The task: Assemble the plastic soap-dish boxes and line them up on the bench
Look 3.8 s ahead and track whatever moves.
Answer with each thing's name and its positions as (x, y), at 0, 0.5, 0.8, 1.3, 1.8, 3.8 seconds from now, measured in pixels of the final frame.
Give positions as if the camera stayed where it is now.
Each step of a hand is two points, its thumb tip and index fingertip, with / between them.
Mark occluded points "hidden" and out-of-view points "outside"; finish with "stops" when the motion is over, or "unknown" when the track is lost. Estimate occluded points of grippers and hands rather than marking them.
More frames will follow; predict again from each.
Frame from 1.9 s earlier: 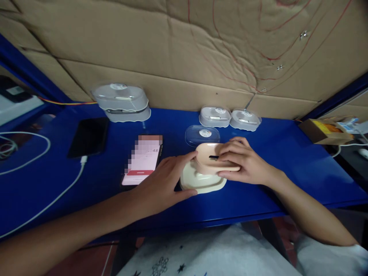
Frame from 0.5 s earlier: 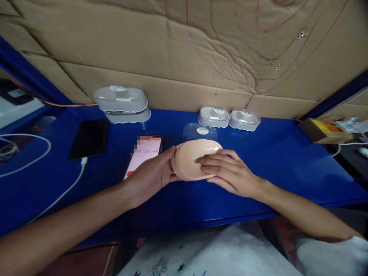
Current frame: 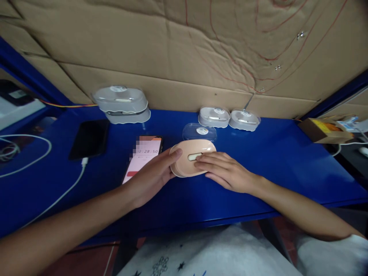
peach slotted soap tray: (193, 158) (200, 183) (197, 172) (193, 164) (193, 163) (272, 129)
cream soap-dish base: (194, 159) (201, 182) (198, 172) (193, 163) (194, 162) hidden
clear lid with sticker: (200, 132) (204, 145) (211, 136) (196, 161) (196, 160) (272, 126)
left hand: (184, 148)/(194, 146) (191, 162)/(199, 166) (187, 154)/(197, 158) (181, 145)/(196, 153) (181, 144)/(198, 149) (190, 167)/(193, 159)
right hand: (207, 178)/(194, 167) (209, 162)/(206, 141) (223, 146)/(216, 132) (207, 185)/(195, 163) (207, 183)/(197, 163) (281, 131)/(274, 124)

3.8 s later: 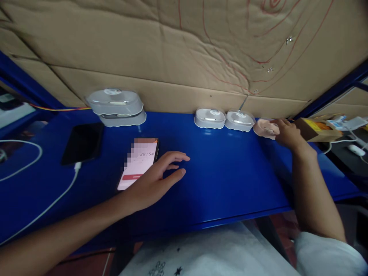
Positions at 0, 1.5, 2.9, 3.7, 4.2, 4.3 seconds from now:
peach slotted soap tray: (266, 129) (250, 121) stops
clear lid with sticker: (267, 126) (251, 118) stops
grey slotted soap tray: (209, 120) (197, 169) (205, 148) (188, 164) (202, 183) (200, 180)
cream soap-dish base: hidden (196, 168) (198, 188) (190, 164) (201, 183) (199, 180)
clear lid with sticker: (210, 115) (198, 154) (193, 129) (193, 129) (193, 129) (200, 142)
left hand: (187, 168)/(190, 161) (187, 185)/(189, 151) (191, 184)/(193, 165) (180, 154)/(183, 154) (192, 171)/(197, 168) (190, 169)/(195, 166)
right hand: (275, 131)/(269, 125) (212, 163)/(202, 153) (211, 160)/(205, 152) (210, 165)/(196, 145) (202, 152)/(200, 130) (201, 156)/(200, 134)

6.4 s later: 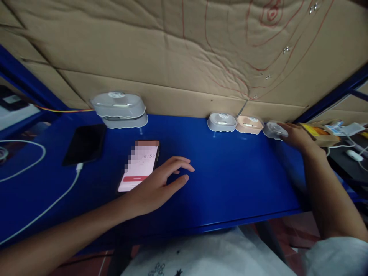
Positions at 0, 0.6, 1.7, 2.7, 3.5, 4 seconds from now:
peach slotted soap tray: (250, 125) (242, 121) (232, 124) stops
grey slotted soap tray: (275, 131) (258, 126) stops
clear lid with sticker: (276, 128) (259, 123) stops
grey slotted soap tray: (222, 123) (222, 123) (197, 173) (207, 157) (206, 144) (197, 161)
cream soap-dish base: hidden hidden (197, 173) (206, 184) (193, 171) (196, 180)
clear lid with sticker: (223, 119) (223, 119) (198, 154) (204, 128) stops
left hand: (189, 176)/(195, 173) (189, 177)/(195, 173) (189, 192)/(188, 153) (191, 190)/(192, 158) (188, 188)/(188, 158) (188, 176)/(177, 146)
right hand: (281, 135)/(277, 124) (216, 133)/(215, 111) (211, 168)/(201, 149) (210, 169)/(213, 161) (215, 157)/(207, 147) (202, 181)/(194, 171)

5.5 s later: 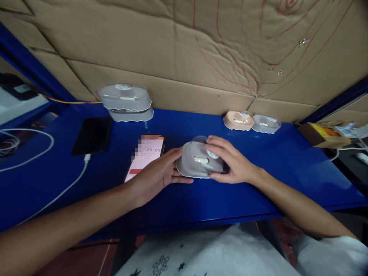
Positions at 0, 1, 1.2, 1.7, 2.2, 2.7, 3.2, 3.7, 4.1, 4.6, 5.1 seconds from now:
peach slotted soap tray: (239, 121) (239, 121) (239, 121) (239, 121) (239, 121) (239, 121) (239, 121) (199, 163) (201, 169) (199, 167) (209, 149)
cream soap-dish base: hidden hidden hidden hidden hidden hidden hidden hidden (200, 169) (196, 187) (210, 177)
clear lid with sticker: (240, 117) (240, 117) (240, 117) (240, 117) (240, 117) (240, 117) (240, 117) (200, 158) (210, 139) (196, 122) (196, 122)
grey slotted soap tray: (199, 161) (200, 161) (210, 161) (252, 153) (291, 134) (271, 126) (263, 125) (253, 124) stops
cream soap-dish base: (200, 160) (201, 161) (211, 161) (252, 153) hidden hidden hidden hidden hidden hidden hidden
clear lid with sticker: (203, 154) (203, 157) (212, 157) (254, 149) (292, 130) (271, 123) (264, 122) (254, 120) stops
left hand: (187, 148)/(194, 152) (186, 149)/(193, 152) (191, 160)/(194, 151) (196, 169)/(200, 172) (199, 174)/(202, 179) (198, 175)/(202, 179) (197, 177)/(202, 179) (194, 179)/(193, 146) (192, 187)/(192, 149) (199, 185)/(192, 147) (193, 191)/(200, 174)
right hand: (210, 177)/(205, 146) (208, 184)/(204, 140) (216, 181)/(208, 142) (262, 165)/(254, 140) (297, 135)/(294, 124) (275, 130)/(272, 119) (234, 115)/(234, 103) (207, 179)/(197, 159) (213, 153)/(210, 136) (207, 190)/(199, 174) (212, 165)/(212, 153)

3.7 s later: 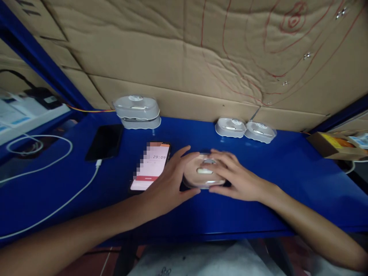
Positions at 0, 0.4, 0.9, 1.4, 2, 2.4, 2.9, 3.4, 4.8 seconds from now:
peach slotted soap tray: (204, 172) (206, 178) (204, 176) (214, 158) (214, 149) (211, 150) (201, 164) (195, 161) (197, 165)
cream soap-dish base: hidden (204, 178) (200, 196) (214, 186) (206, 178) (208, 192) (191, 180) (195, 162) (198, 165)
clear lid with sticker: (205, 167) (216, 148) (202, 131) (202, 131) (202, 131) (202, 131) (202, 131) (202, 131) (198, 164)
left hand: (198, 188)/(199, 154) (196, 196)/(198, 157) (203, 195)/(197, 155) (197, 200)/(204, 183) (194, 187)/(195, 178) (199, 194)/(200, 169) (184, 154)/(194, 155) (187, 152)/(197, 151) (189, 151)/(198, 153)
right hand: (211, 189)/(202, 168) (219, 162)/(215, 144) (211, 200)/(204, 183) (217, 174)/(218, 162) (216, 205)/(205, 175) (218, 164)/(211, 153) (208, 190)/(201, 176) (208, 185)/(198, 170) (206, 188)/(204, 153)

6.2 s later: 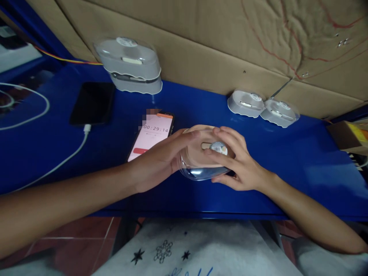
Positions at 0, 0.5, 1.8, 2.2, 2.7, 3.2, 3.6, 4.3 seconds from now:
peach slotted soap tray: (204, 147) (206, 144) (205, 144) (240, 145) (312, 128) (304, 112) (298, 112) (298, 112)
cream soap-dish base: (205, 146) (207, 144) (206, 145) (236, 145) hidden hidden hidden hidden
clear lid with sticker: (206, 155) (208, 141) (207, 141) (242, 142) (314, 124) (310, 118) (301, 107) (301, 107)
grey slotted soap tray: (246, 104) (246, 104) (246, 104) (246, 104) (246, 104) (246, 104) (208, 145) (212, 163)
clear lid with sticker: (247, 100) (247, 100) (247, 100) (247, 100) (247, 100) (247, 100) (211, 140) (231, 126)
left hand: (205, 128)/(220, 130) (200, 123)/(208, 131) (189, 122)/(207, 130) (202, 140)/(202, 127) (208, 149)/(209, 155) (208, 154)/(209, 159) (204, 166)/(208, 134) (206, 185)/(211, 139)
right hand: (212, 178)/(203, 157) (215, 169)/(213, 131) (212, 170)/(212, 133) (244, 166)/(241, 133) (312, 133)/(314, 124) (260, 115)/(260, 95) (211, 159)/(207, 142) (227, 182)/(216, 158)

